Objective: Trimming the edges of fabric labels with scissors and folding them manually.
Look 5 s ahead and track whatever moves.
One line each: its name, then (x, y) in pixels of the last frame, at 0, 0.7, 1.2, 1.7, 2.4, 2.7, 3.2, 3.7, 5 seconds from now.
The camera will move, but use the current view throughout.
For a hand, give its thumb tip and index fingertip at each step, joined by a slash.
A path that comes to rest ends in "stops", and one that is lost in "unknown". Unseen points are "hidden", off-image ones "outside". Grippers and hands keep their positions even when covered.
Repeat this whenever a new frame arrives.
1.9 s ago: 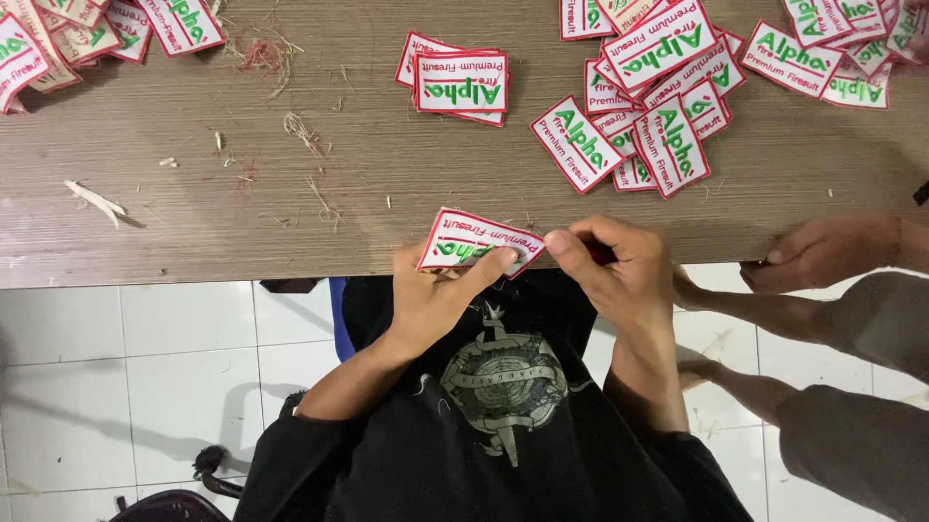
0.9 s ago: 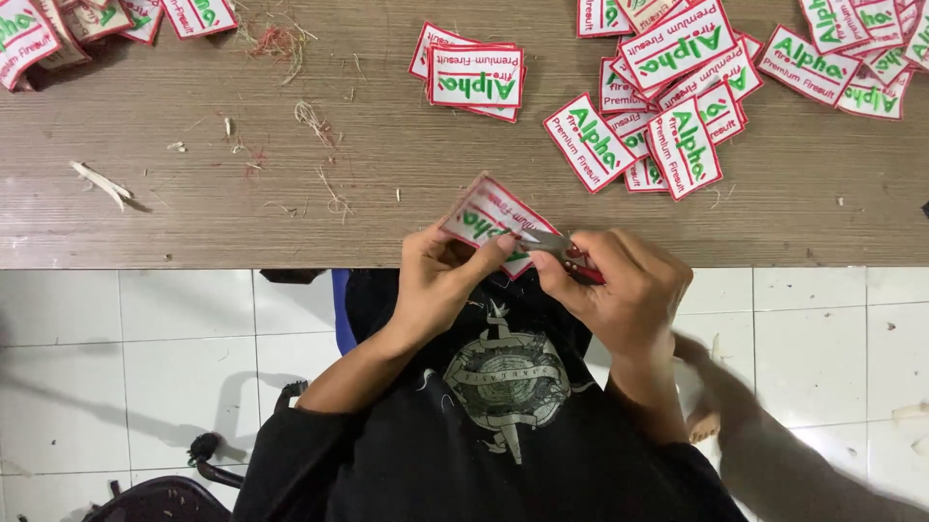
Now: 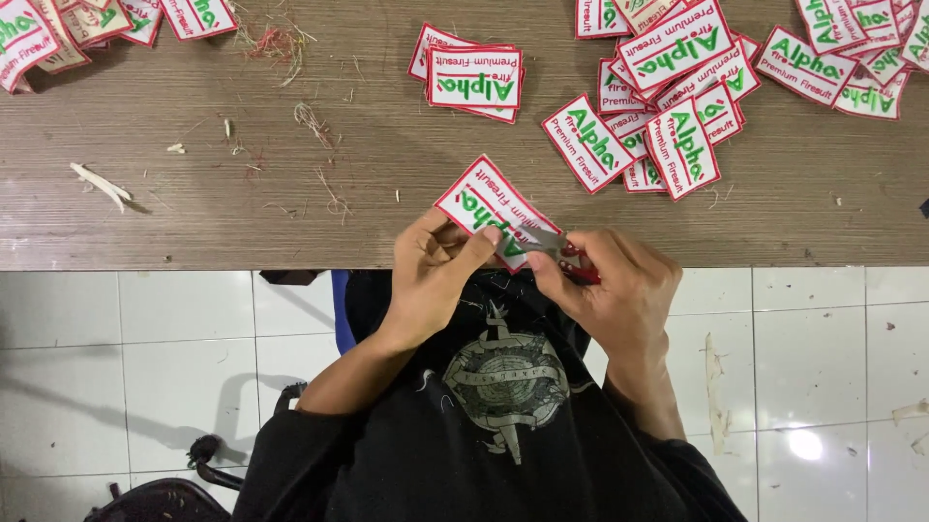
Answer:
white Alpha fabric label with red border: (498, 215) (488, 218) (492, 225) (506, 234) (492, 233) (490, 238) (490, 239) (493, 239) (480, 249)
red-handled thread snips: (563, 252) (578, 254) (569, 257) (584, 245) (580, 239) (581, 257) (579, 257) (610, 246) (573, 258)
left hand: (505, 228)/(496, 206) (496, 232)/(485, 209) (499, 240)/(492, 206) (511, 247)/(505, 218) (508, 254)/(491, 222) (505, 252)/(486, 231) (509, 255)/(488, 232) (509, 255)/(488, 230) (498, 256)/(484, 244)
right hand: (530, 253)/(571, 249) (555, 254)/(584, 242) (544, 253)/(574, 248) (546, 240)/(553, 246) (601, 230)/(567, 242) (582, 251)/(565, 281) (575, 245)/(565, 282) (561, 284)/(576, 236) (566, 263)/(584, 260)

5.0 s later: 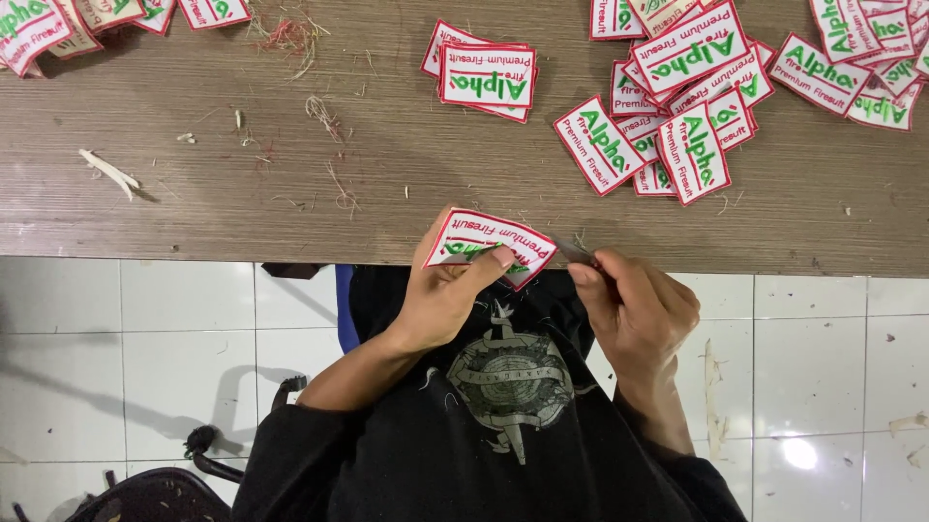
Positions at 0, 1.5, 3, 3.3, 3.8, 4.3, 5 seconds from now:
white Alpha fabric label with red border: (491, 246) (482, 237) (485, 250) (484, 248) (512, 261) (511, 278) (512, 281)
red-handled thread snips: (584, 258) (578, 266) hidden hidden (606, 254) (596, 249) (590, 262)
left hand: (508, 254)/(495, 241) (522, 260)/(492, 231) (526, 260)/(518, 240) (527, 259)/(518, 236) (533, 293)/(530, 266) (519, 263)/(520, 259) (518, 267)/(523, 260)
right hand: (577, 263)/(594, 260) (573, 269)/(592, 267) (577, 259)/(571, 302) (580, 259)/(572, 301) (574, 256)/(573, 239) (593, 248)/(598, 231) (571, 261)/(601, 257)

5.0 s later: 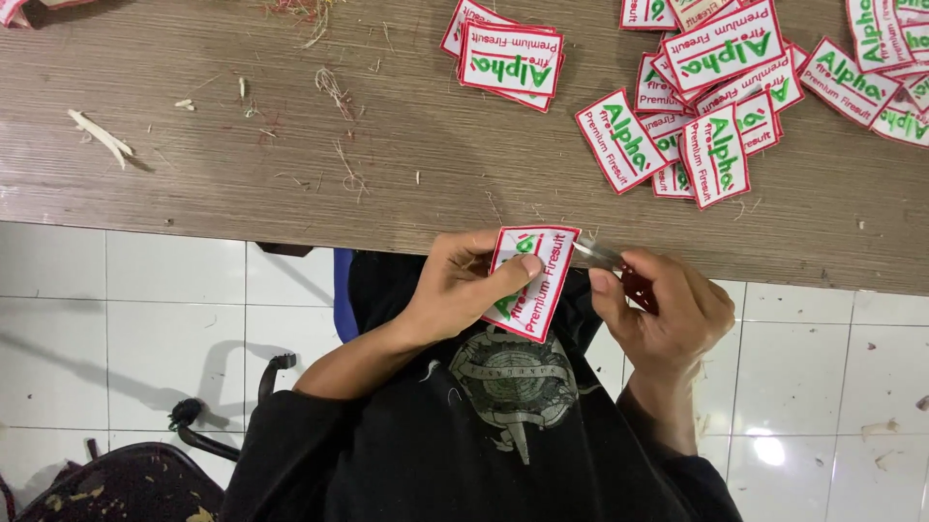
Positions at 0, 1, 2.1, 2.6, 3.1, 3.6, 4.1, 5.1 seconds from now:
white Alpha fabric label with red border: (530, 280) (535, 255) (531, 289) (532, 288) (529, 289) (554, 264) (557, 261) (549, 239)
red-handled thread snips: (613, 265) (604, 265) (572, 272) (597, 276) (597, 273) (624, 241) (677, 218) (716, 257)
left hand: (537, 266)/(542, 259) (531, 252)/(551, 224) (515, 248)/(515, 290) (518, 252)/(525, 284) (536, 275)/(535, 219) (459, 206)/(469, 209) (526, 275)/(534, 269) (530, 232)/(544, 234)
right hand: (593, 264)/(624, 261) (587, 268)/(614, 259) (550, 269)/(581, 272) (559, 276)/(577, 264) (560, 271)/(573, 272) (586, 256)/(597, 264) (635, 203)/(620, 220) (680, 224)/(654, 241)

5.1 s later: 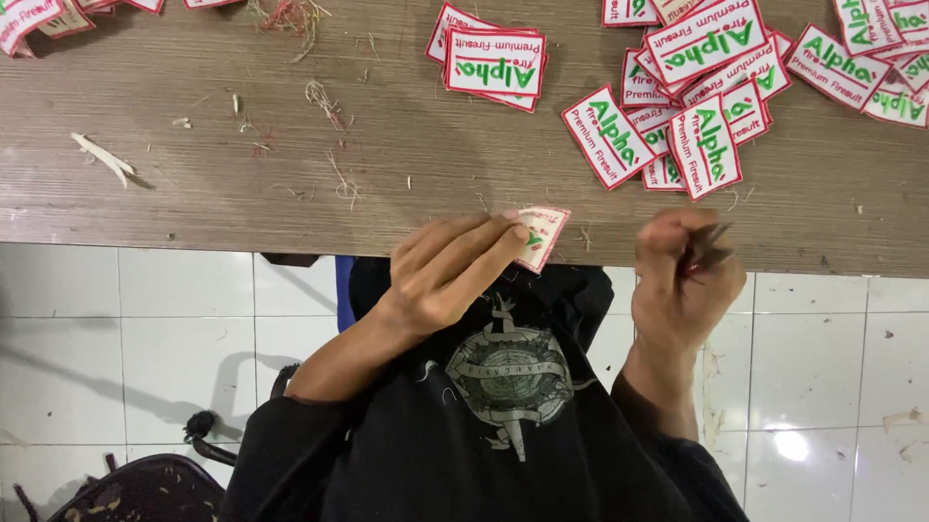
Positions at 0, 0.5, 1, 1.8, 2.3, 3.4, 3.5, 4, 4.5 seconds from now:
white Alpha fabric label with red border: (534, 238) (535, 240) (537, 241) (541, 247) (530, 226) (557, 213) (560, 213) (565, 205) (558, 211)
red-handled thread snips: (703, 249) (600, 269) (603, 262) (635, 234) (615, 255) (628, 222) (631, 222) (641, 219) (624, 222)
left hand: (515, 231)/(529, 233) (512, 239)/(529, 245) (521, 249)/(530, 246) (490, 236)/(498, 213) (507, 230)/(506, 218) (426, 184)/(404, 125) (519, 254)/(508, 194) (503, 238)/(502, 213) (500, 220)/(504, 205)
right hand: (665, 218)/(642, 237) (574, 268)/(586, 261) (589, 258)/(598, 263) (589, 215)/(585, 231) (601, 241)/(605, 227) (599, 207)/(594, 213) (598, 206)/(593, 215) (607, 199)/(604, 223) (626, 229)/(643, 202)

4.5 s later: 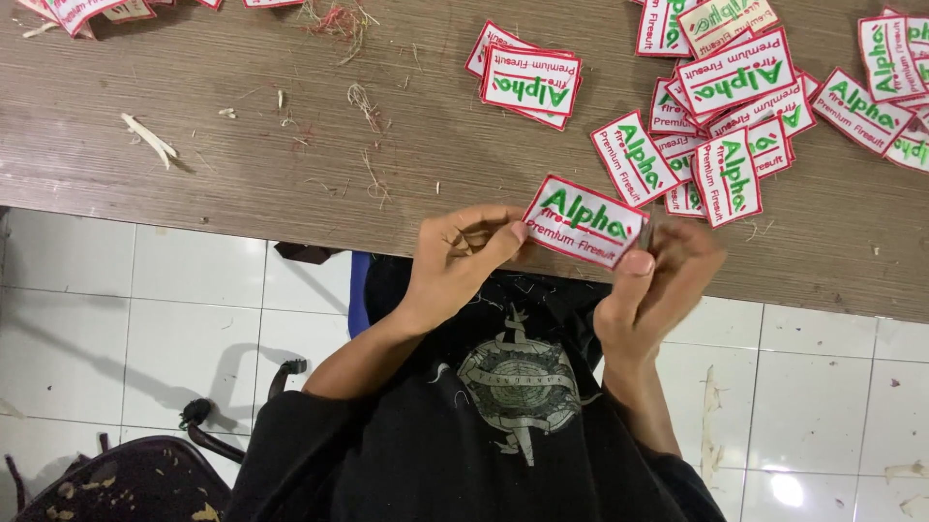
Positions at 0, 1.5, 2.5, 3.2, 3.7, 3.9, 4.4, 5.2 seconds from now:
white Alpha fabric label with red border: (584, 223) (571, 198) (553, 234) (548, 235) (552, 243) (558, 247) (548, 225) (544, 224)
red-handled thread snips: (647, 239) (570, 231) (591, 231) (565, 249) (591, 257) (609, 249) (593, 266) (647, 241)
left hand: (526, 228)/(531, 214) (519, 231)/(526, 219) (517, 244)/(529, 243) (512, 234)/(524, 223) (515, 240)/(527, 229) (519, 235)/(532, 224) (521, 232)/(527, 220) (520, 235)/(524, 222)
right hand: (649, 246)/(666, 221) (549, 233)/(583, 216) (555, 229)/(585, 209) (540, 246)/(577, 237) (562, 241)/(587, 236) (574, 240)/(584, 248) (573, 257)/(614, 256) (665, 254)/(630, 241)

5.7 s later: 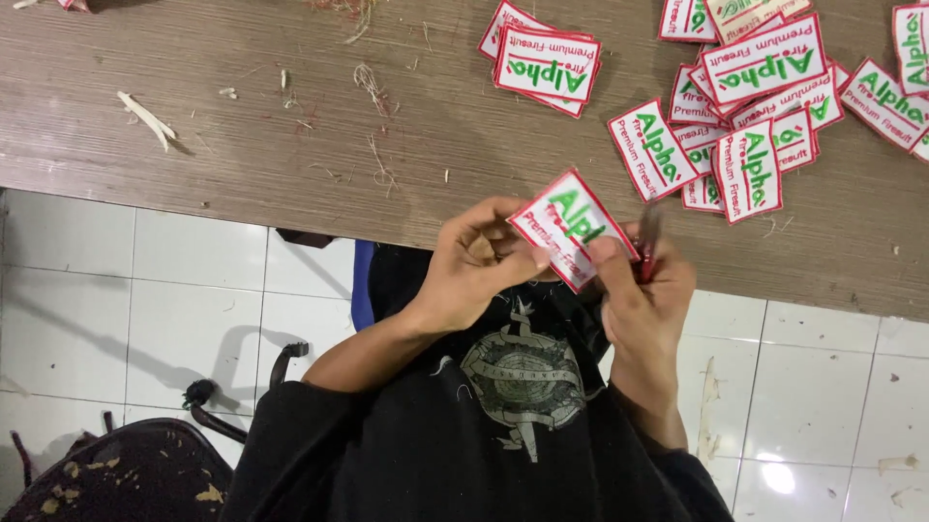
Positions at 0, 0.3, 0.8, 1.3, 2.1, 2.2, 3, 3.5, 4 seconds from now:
white Alpha fabric label with red border: (572, 232) (569, 231) (559, 221) (553, 226) (554, 230) (555, 230) (561, 239) (553, 259) (575, 246)
red-handled thread snips: (647, 241) (685, 224) (609, 251) (597, 250) (603, 255) (603, 254) (608, 260) (590, 264) (631, 277)
left hand: (548, 256)/(543, 212) (533, 224)/(539, 208) (528, 225)/(533, 204) (534, 227)/(530, 191) (539, 235)/(534, 195) (539, 233)/(534, 197) (542, 249)/(538, 220) (556, 262)/(563, 232) (544, 255)/(557, 228)
right hand: (592, 235)/(609, 234) (647, 237)/(667, 228) (590, 242)/(622, 240) (573, 244)/(610, 237) (578, 249)/(612, 244) (575, 247)/(611, 244) (578, 255)/(620, 257) (591, 263)/(577, 274) (578, 266)/(616, 236)

